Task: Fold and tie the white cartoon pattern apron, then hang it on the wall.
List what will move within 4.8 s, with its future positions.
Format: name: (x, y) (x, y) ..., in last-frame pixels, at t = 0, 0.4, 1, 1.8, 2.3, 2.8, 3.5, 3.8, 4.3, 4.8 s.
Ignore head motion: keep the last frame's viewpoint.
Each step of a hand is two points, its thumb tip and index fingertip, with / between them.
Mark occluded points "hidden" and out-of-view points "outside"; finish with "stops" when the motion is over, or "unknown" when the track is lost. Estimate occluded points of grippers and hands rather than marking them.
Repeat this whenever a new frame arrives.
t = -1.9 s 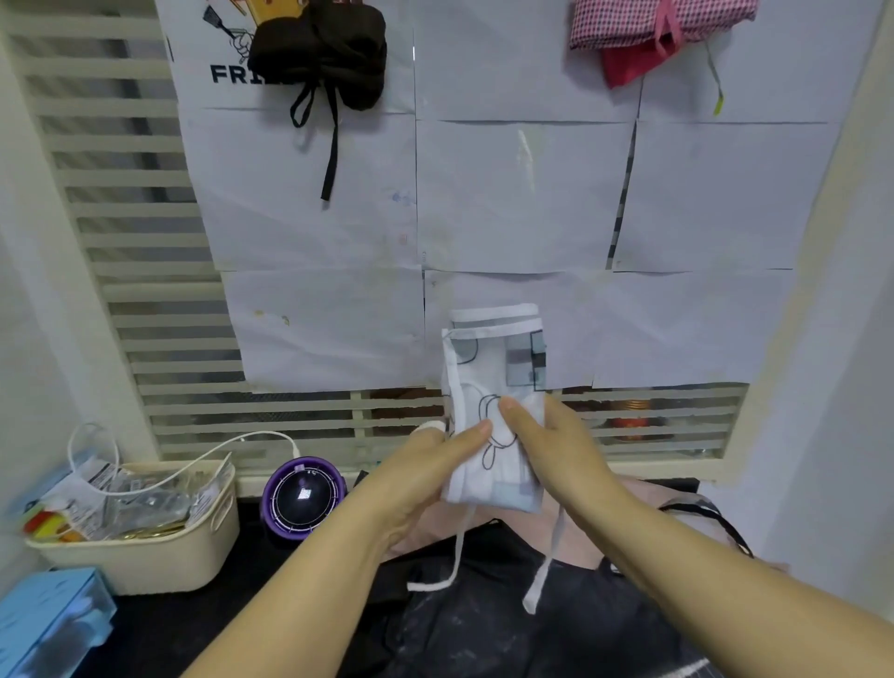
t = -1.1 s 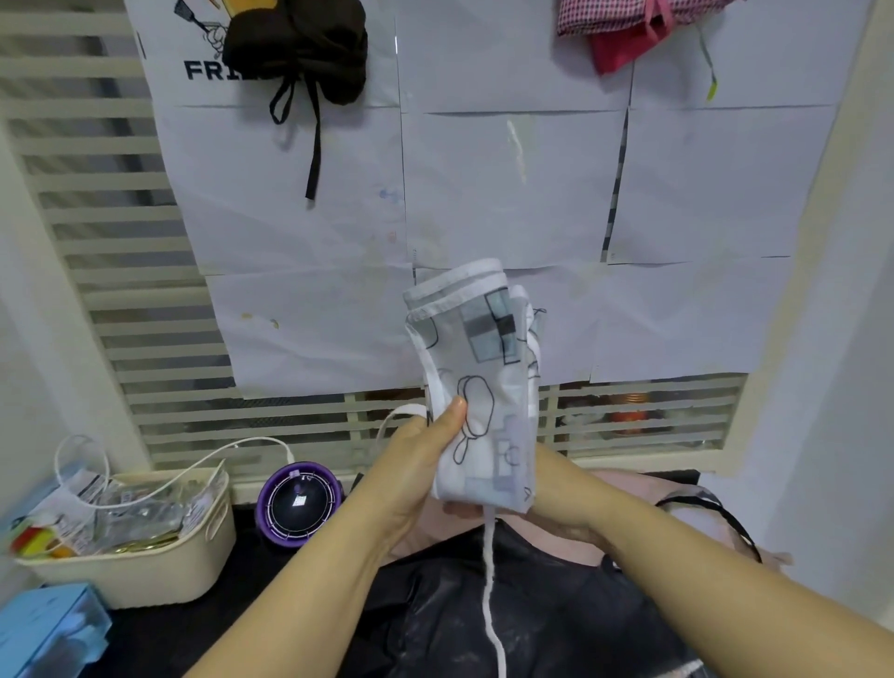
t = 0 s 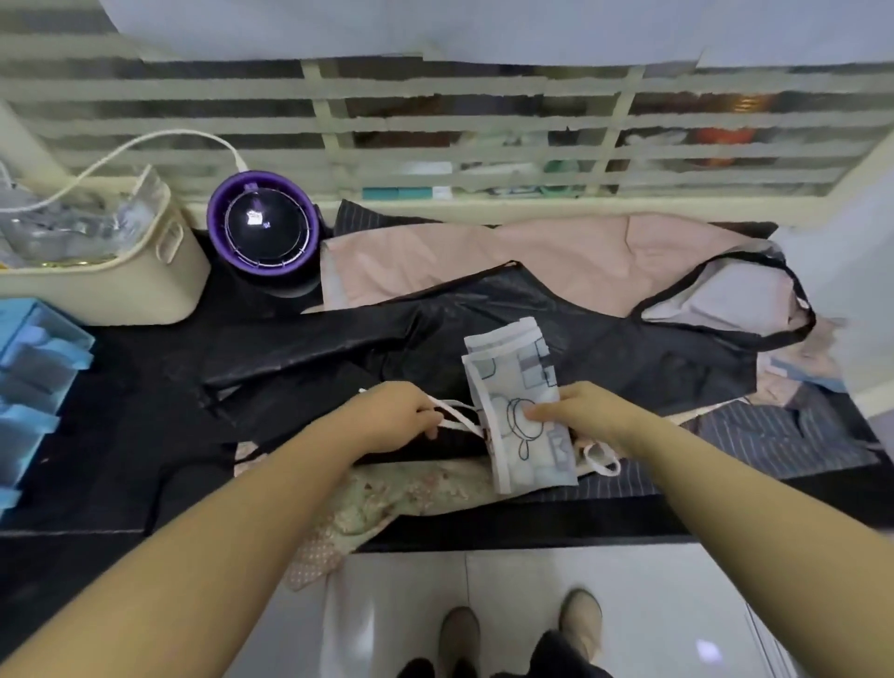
left hand: (441, 409)/(432, 438) (526, 384)/(510, 419) (544, 439)/(549, 403) (527, 390)/(542, 409) (523, 382)/(542, 402) (508, 380)/(536, 398) (527, 408)/(542, 415) (498, 402)/(502, 405) (492, 410)/(499, 401) (472, 371)/(460, 399)
right hand: (519, 414)/(518, 421) (515, 415)/(528, 428) (565, 423)/(546, 430) (544, 410)/(542, 399) (529, 431)/(511, 421) (532, 446)/(526, 437) (539, 400)/(542, 426) (501, 399)/(524, 419) (568, 384)/(555, 384) (537, 390)/(538, 402)

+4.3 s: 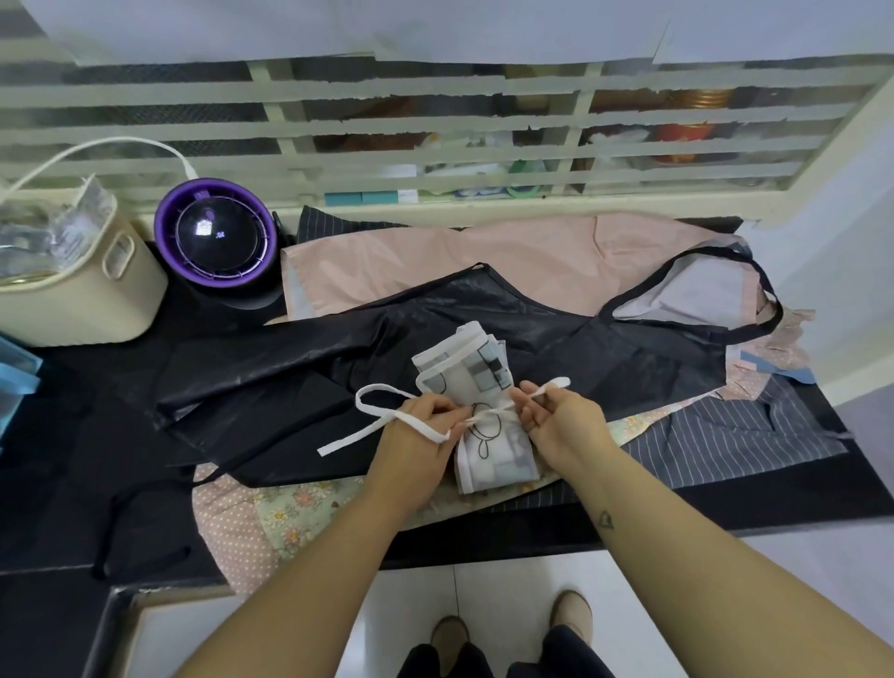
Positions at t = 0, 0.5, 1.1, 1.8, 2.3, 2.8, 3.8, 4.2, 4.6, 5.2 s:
left hand: (463, 418)/(471, 408) (440, 379)/(429, 408) (510, 402)/(522, 401) (497, 385)/(512, 398) (480, 412)/(501, 395) (466, 436)/(504, 383) (444, 410)/(449, 415) (405, 456)/(427, 440) (504, 435)/(497, 416) (489, 419)/(483, 398)
right hand: (541, 387)/(527, 388) (508, 395)/(509, 407) (526, 390)/(530, 403) (508, 422)/(513, 432) (499, 416)/(491, 399) (487, 402)/(487, 400) (513, 414)/(517, 420) (518, 414)/(522, 419) (508, 409)/(500, 418) (525, 425)/(526, 427)

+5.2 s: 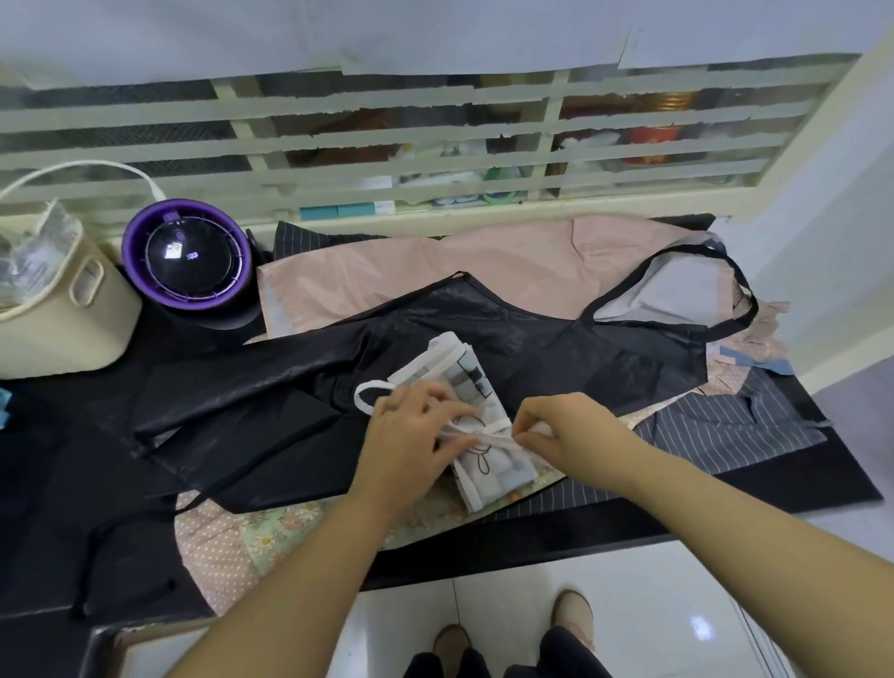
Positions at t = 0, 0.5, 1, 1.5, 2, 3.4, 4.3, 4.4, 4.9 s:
white cartoon pattern apron: (468, 424) (453, 435) (519, 298) outside hidden hidden hidden hidden hidden
left hand: (475, 430)/(468, 409) (384, 391)/(393, 390) (252, 181)/(224, 197) unknown
right hand: (512, 434)/(512, 436) (432, 395)/(442, 418) (533, 246)/(487, 272) outside unknown

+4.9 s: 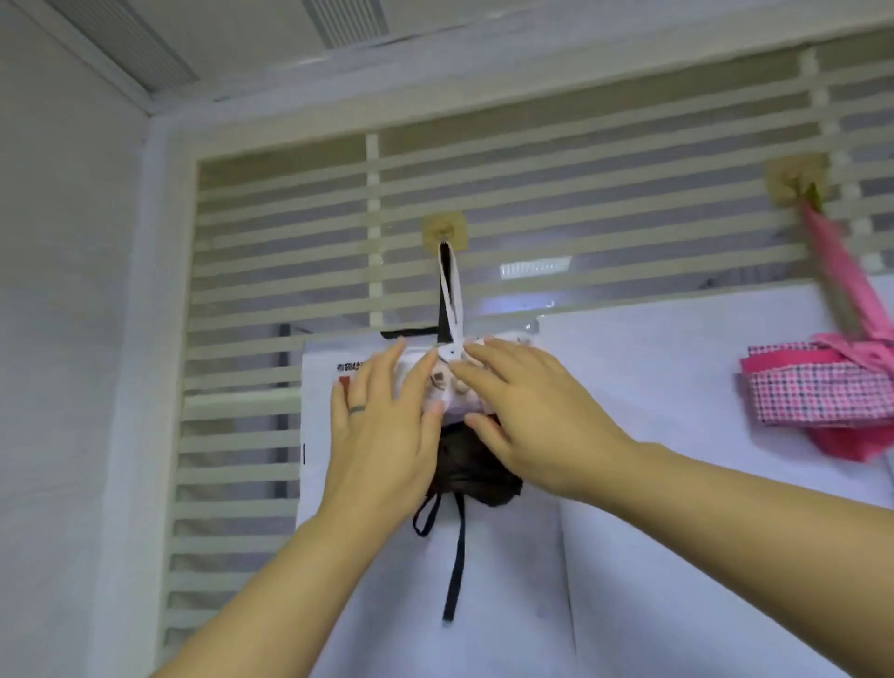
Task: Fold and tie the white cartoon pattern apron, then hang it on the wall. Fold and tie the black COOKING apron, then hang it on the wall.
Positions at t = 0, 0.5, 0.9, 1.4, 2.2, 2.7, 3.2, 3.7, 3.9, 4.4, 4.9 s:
white cartoon pattern apron: (450, 386) hidden hidden hidden (462, 405) stops
left hand: (436, 398)/(434, 347) outside unknown
right hand: (468, 418)/(452, 377) outside unknown

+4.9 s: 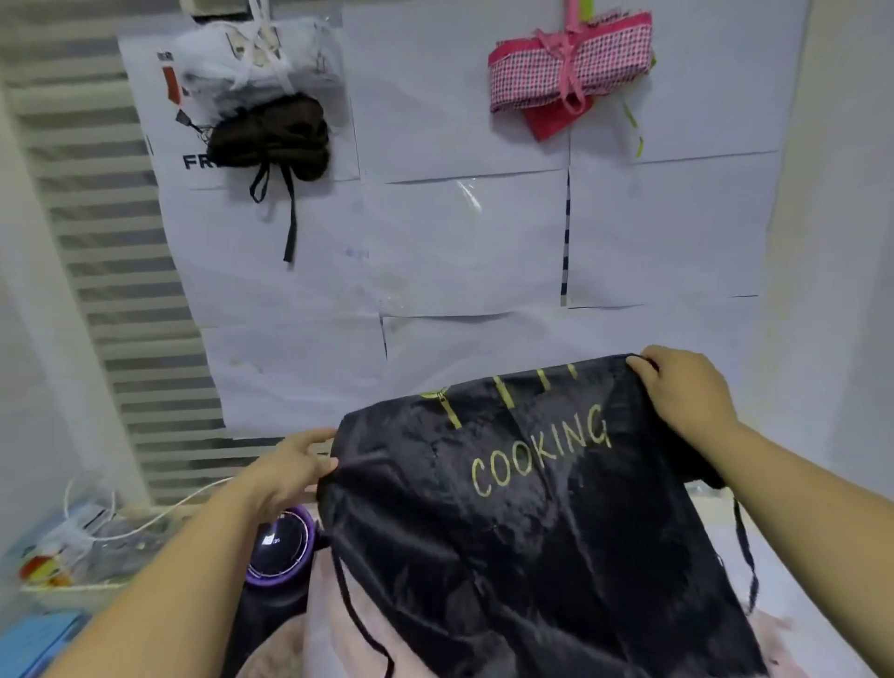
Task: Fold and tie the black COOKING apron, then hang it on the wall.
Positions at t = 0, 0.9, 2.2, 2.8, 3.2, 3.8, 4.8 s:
black COOKING apron: (538, 517) (517, 481) (503, 475) (512, 544) outside (513, 661) (494, 618)
left hand: (329, 467)/(345, 437) (369, 367)/(351, 391) (321, 373)/(315, 384) (289, 597)/(302, 574) outside (344, 595)/(341, 590) (536, 637)/(524, 604)
right hand: (634, 353)/(643, 380) (638, 382)/(657, 356) (654, 398)/(656, 395) (719, 576)/(709, 559) outside (696, 647)/(704, 651) (674, 590)/(671, 597)

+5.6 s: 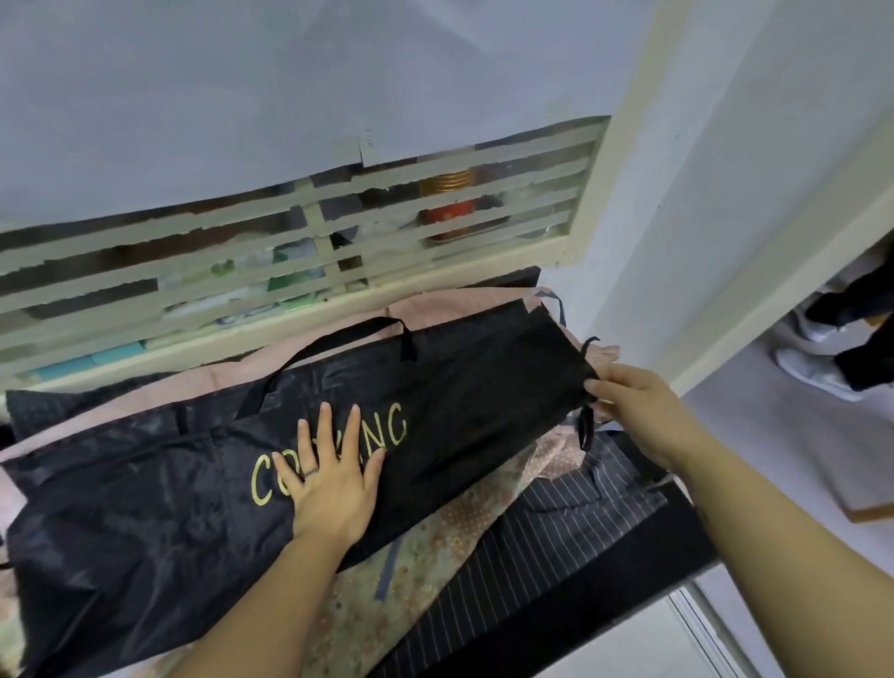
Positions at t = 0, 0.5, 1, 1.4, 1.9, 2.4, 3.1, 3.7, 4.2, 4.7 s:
black COOKING apron: (314, 468) (337, 471) (347, 468) (337, 463) (348, 448) (364, 507) (371, 533) (333, 563) (317, 574) (318, 576)
left hand: (376, 443)/(350, 402) (392, 447)/(369, 402) (296, 395)/(293, 363) (244, 402)/(254, 391) (190, 406)/(189, 404) (205, 471)/(202, 477) (132, 659)/(127, 626) outside outside outside
right hand: (587, 387)/(573, 397) (602, 425)/(605, 422) (400, 340)/(395, 337) (393, 361)/(387, 340) (435, 340)/(437, 342) (438, 369)/(443, 373) (299, 584)/(306, 504) (220, 635)/(223, 567) outside outside

